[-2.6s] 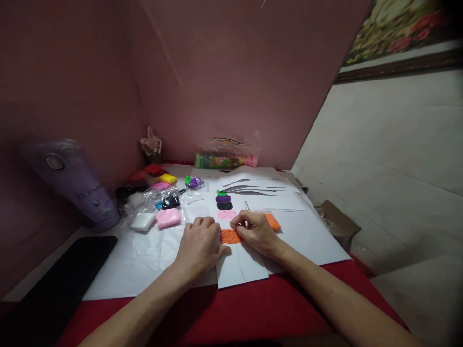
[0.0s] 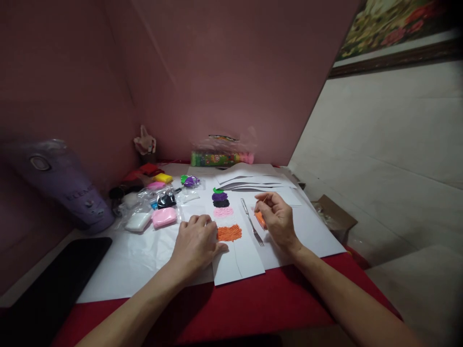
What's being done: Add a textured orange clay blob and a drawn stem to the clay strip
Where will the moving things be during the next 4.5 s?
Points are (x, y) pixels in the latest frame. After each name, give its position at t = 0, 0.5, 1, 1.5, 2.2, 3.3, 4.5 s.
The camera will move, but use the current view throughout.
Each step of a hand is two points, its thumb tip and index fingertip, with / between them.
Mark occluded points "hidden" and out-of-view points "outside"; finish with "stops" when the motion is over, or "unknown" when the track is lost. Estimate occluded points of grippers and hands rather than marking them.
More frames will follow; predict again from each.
black pen: (171, 195) (171, 195) (171, 195) (171, 195) (171, 195) hidden (224, 204)
left hand: (224, 245)/(217, 236) (223, 236)/(217, 234) (209, 222)/(207, 214) (210, 217)/(207, 213) (218, 217)/(216, 211) (186, 201)/(190, 204) (229, 195)/(227, 198)
right hand: (258, 203)/(256, 199) (253, 201)/(252, 195) (248, 211)/(241, 207) (246, 216)/(241, 219) (249, 214)/(242, 217) (248, 213)/(246, 212) (238, 219)/(236, 228)

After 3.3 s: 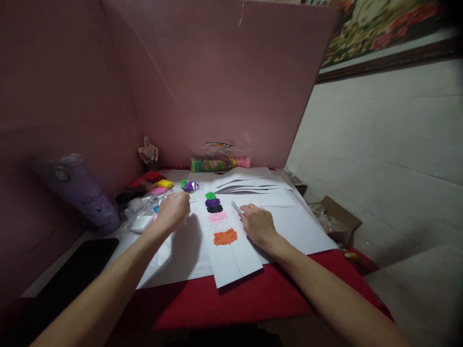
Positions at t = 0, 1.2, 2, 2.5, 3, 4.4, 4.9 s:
black pen: hidden (219, 206) (202, 197) (225, 215) (260, 205) (250, 222) (249, 219)
left hand: (185, 204)/(189, 207) (220, 197)/(219, 200) (207, 195)/(205, 197) (230, 215)/(232, 210) (241, 280)/(241, 271) (261, 281)/(253, 267) (260, 274)/(253, 266)
right hand: (242, 215)/(241, 213) (230, 219)/(229, 227) (246, 201)/(246, 205) (229, 218)/(226, 218) (245, 208)/(246, 212) (234, 226)/(240, 231) (235, 219)/(237, 226)

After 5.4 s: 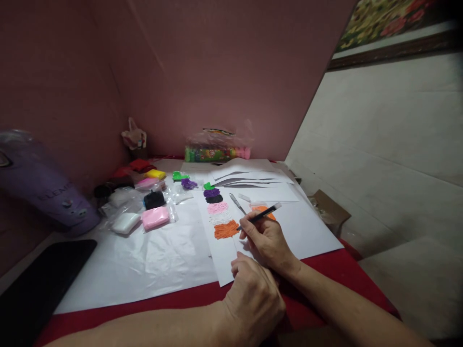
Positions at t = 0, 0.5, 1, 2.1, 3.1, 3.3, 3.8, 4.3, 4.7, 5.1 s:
left hand: (274, 280)/(257, 267) (275, 283)/(257, 266) (275, 282)/(258, 265) (276, 281)/(256, 267) (275, 280)/(256, 273) (276, 280)/(256, 275) (274, 280)/(256, 275) (275, 280)/(256, 278) stops
right hand: (240, 221)/(243, 226) (237, 225)/(242, 233) stops

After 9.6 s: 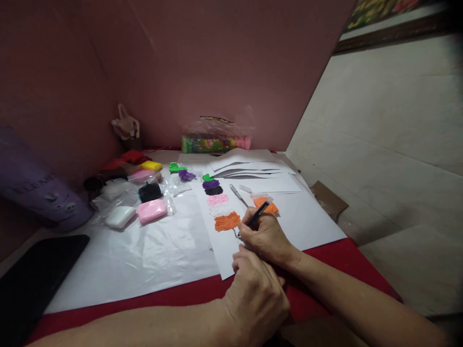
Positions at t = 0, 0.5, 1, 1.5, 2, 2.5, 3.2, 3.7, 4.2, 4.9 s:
left hand: (280, 274)/(259, 276) (280, 272)/(259, 275) (280, 273)/(259, 275) (279, 274)/(259, 276) (279, 274)/(259, 275) (279, 274)/(259, 276) (279, 275)/(259, 274) (286, 281)/(259, 260) (279, 277)/(260, 264) (278, 276)/(260, 266)

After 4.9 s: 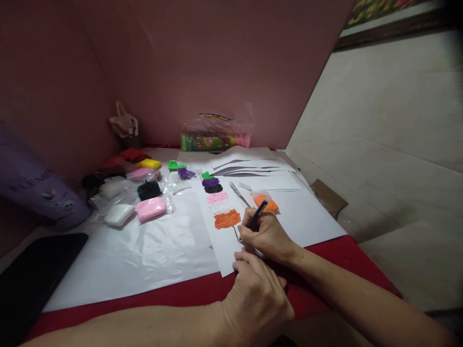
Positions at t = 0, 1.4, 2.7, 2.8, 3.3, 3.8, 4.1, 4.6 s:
left hand: (278, 272)/(260, 263) (279, 274)/(260, 267) (280, 275)/(261, 271) (280, 275)/(260, 271) (280, 273)/(262, 266) (280, 275)/(263, 274) (281, 277)/(269, 283) (281, 279)/(268, 283)

